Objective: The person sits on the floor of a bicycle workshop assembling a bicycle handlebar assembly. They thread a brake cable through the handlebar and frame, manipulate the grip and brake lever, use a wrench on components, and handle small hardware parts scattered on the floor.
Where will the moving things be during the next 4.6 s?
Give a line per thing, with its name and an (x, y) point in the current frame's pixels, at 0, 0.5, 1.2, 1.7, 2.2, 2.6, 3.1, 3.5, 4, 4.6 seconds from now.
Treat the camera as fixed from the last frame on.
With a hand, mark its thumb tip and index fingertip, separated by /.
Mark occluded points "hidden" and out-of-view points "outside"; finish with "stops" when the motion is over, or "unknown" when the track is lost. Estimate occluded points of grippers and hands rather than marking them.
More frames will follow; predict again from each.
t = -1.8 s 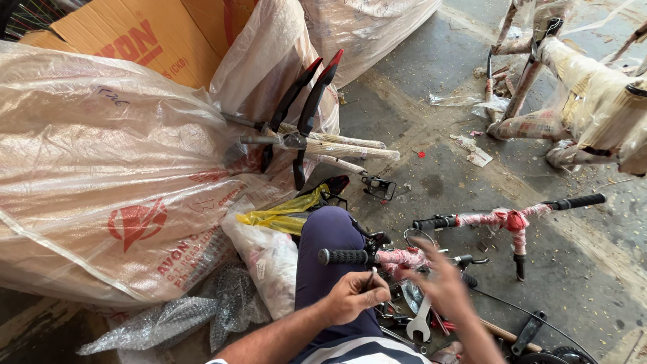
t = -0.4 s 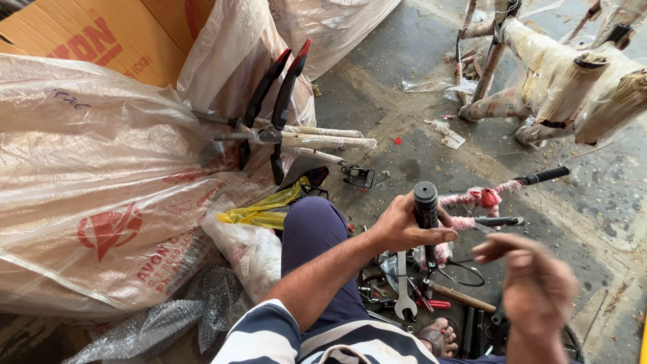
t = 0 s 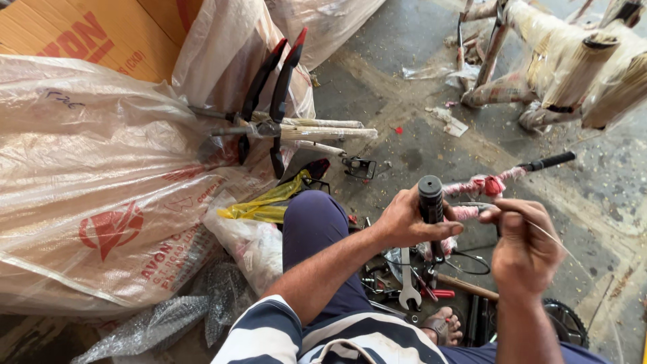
red-wrapped handlebar with black grips and brake levers: (439, 214) (446, 214) (463, 218) (466, 214) (466, 213) (459, 215) (456, 214) (455, 209) (459, 203) (461, 193)
steel brake cable with black housing: (526, 219) (560, 284) (501, 299) (500, 297) (486, 302) (500, 291) (504, 277) (509, 268) (504, 242) (496, 194)
left hand: (456, 232)/(444, 209) (469, 209)/(450, 192) (486, 217)/(467, 187) (487, 217)/(469, 181) (487, 217)/(468, 182) (486, 208)/(464, 182) (489, 195)/(468, 171) (487, 182)/(468, 155) (492, 172)/(466, 153) (488, 162)/(468, 138)
right hand: (493, 209)/(488, 200) (541, 273)/(566, 276) (477, 263)/(479, 258) (478, 262)/(479, 257) (473, 259)/(477, 252) (456, 242)/(461, 234) (451, 237)/(452, 230) (450, 255)/(465, 244) (443, 235)/(455, 230) (453, 220)/(457, 213)

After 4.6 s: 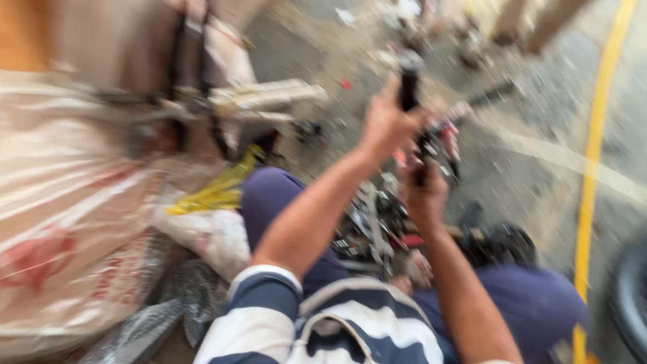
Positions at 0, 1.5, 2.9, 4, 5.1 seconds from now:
steel brake cable with black housing: (445, 136) (409, 202) (422, 173) (392, 173) (387, 174)
right hand: (408, 171)/(411, 163) (379, 204)/(382, 211) (436, 144)/(438, 137) (426, 147)/(426, 137) (411, 167)/(412, 162)

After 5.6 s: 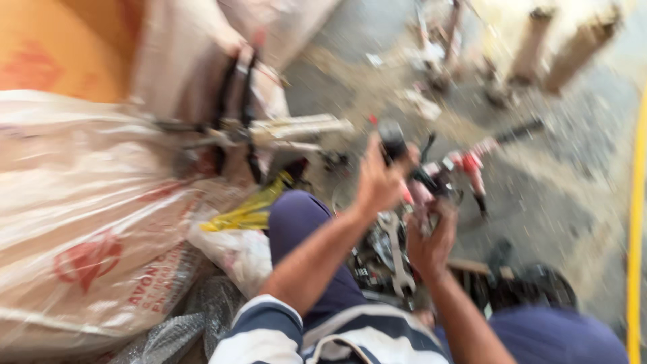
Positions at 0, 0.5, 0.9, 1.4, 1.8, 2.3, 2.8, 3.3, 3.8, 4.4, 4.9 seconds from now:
red-wrapped handlebar with black grips and brake levers: (417, 192) (369, 213) (353, 232) (351, 243) (360, 245) stops
steel brake cable with black housing: (402, 215) (394, 224) (381, 200) (417, 233) (454, 217) (434, 197) (429, 211) (425, 213) (473, 212) (409, 213) (463, 215)
left hand: (414, 153)/(402, 144) (352, 201)/(347, 195) (317, 246)/(315, 234) (302, 286)/(296, 262) (382, 235)/(385, 197) (309, 153)/(322, 147) (353, 192)/(358, 194) (375, 208)/(385, 206) (360, 186)/(366, 184) (384, 191)/(383, 186) (387, 216)/(387, 212)
right hand: (416, 210)/(429, 201) (410, 201)/(401, 195) (372, 220)/(360, 210) (415, 236)/(410, 234) (488, 227)/(481, 217) (526, 246)/(524, 238) (465, 229)/(463, 222) (437, 221)/(436, 216) (471, 221)/(472, 215) (402, 244)/(406, 234) (451, 216)/(452, 199)

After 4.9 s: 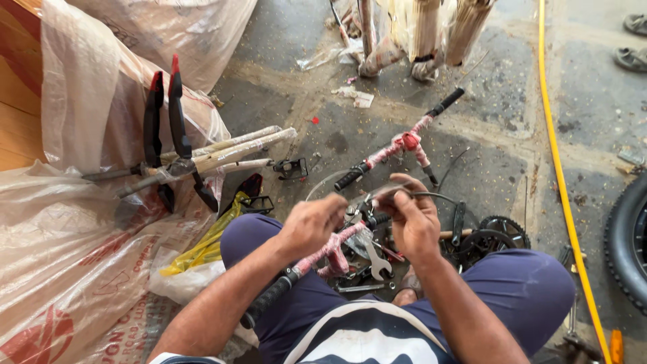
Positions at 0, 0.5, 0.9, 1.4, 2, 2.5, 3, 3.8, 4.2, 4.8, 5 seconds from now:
steel brake cable with black housing: (409, 192) (395, 188) (417, 183) (417, 185) (434, 175) (443, 176) (434, 186) (422, 188) (422, 180) (429, 184) (423, 194)
left hand: (343, 211)/(343, 208) (347, 210)/(359, 197) (345, 207)/(353, 196) (341, 209)/(350, 199) (358, 199)/(361, 189) (358, 195)/(364, 185) (385, 201)/(386, 193) (363, 206)/(360, 206) (370, 196)/(370, 194) (363, 208)/(357, 210) (356, 218)/(353, 215)
right hand: (399, 196)/(396, 181) (425, 181)/(424, 179) (447, 173)/(445, 171) (445, 174)/(444, 173) (446, 174)/(442, 176) (471, 171)/(469, 172) (452, 174)/(453, 178) (423, 181)/(425, 185) (417, 174)/(418, 178) (396, 181)/(405, 182) (381, 187)/(388, 185)

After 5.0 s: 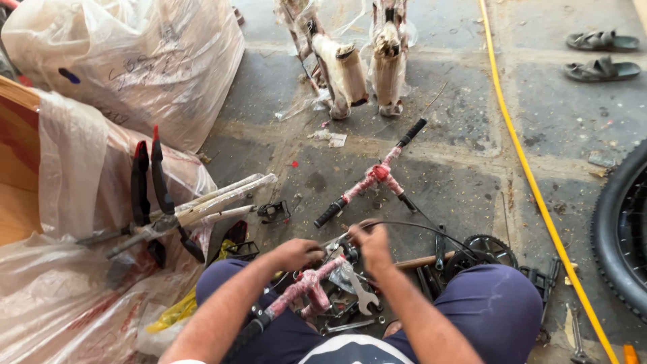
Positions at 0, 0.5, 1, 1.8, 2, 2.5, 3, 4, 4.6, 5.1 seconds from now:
steel brake cable with black housing: (389, 222) (404, 194) (400, 255) (386, 266) (380, 260) (397, 231) (394, 227) (387, 218) (324, 247) (316, 249)
left hand: (328, 255)/(327, 252) (304, 281)/(298, 279) (280, 288)/(278, 289) (240, 272)/(237, 262) (253, 266)/(249, 256) (333, 263)/(324, 271) (309, 246)/(313, 242) (321, 255)/(323, 268) (313, 250)/(317, 258) (300, 238)/(310, 256)
right hand: (348, 221)/(355, 218) (317, 247)/(318, 251) (281, 283)/(284, 288) (303, 297)/(296, 291) (297, 292)/(291, 286) (306, 292)/(302, 284) (417, 236)/(410, 232) (449, 193)/(442, 191) (341, 286)/(339, 288) (313, 270)/(309, 262)

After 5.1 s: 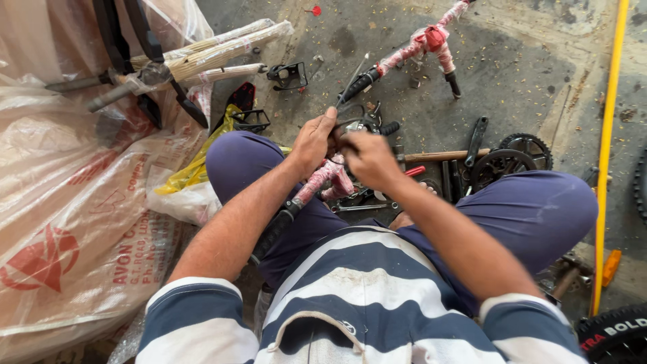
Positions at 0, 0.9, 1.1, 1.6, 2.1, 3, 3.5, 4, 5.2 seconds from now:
steel brake cable with black housing: (349, 123) (364, 124) (360, 132) (356, 124) (361, 142) (355, 128) (338, 129) (343, 142) (334, 128)
left hand: (331, 106)/(340, 131) (347, 121)/(338, 131) (345, 119)/(338, 137) (330, 114)/(317, 112) (357, 181)/(348, 174) (346, 170)/(349, 155) (308, 164)/(330, 141) (328, 160)/(330, 155) (338, 158)/(331, 138)
right hand: (343, 147)/(339, 137) (440, 91)/(425, 89) (404, 112)/(400, 104) (367, 135)/(362, 122) (378, 124)/(374, 118) (334, 168)/(331, 162) (325, 160)/(329, 155) (331, 148)/(328, 141) (351, 176)/(348, 170)

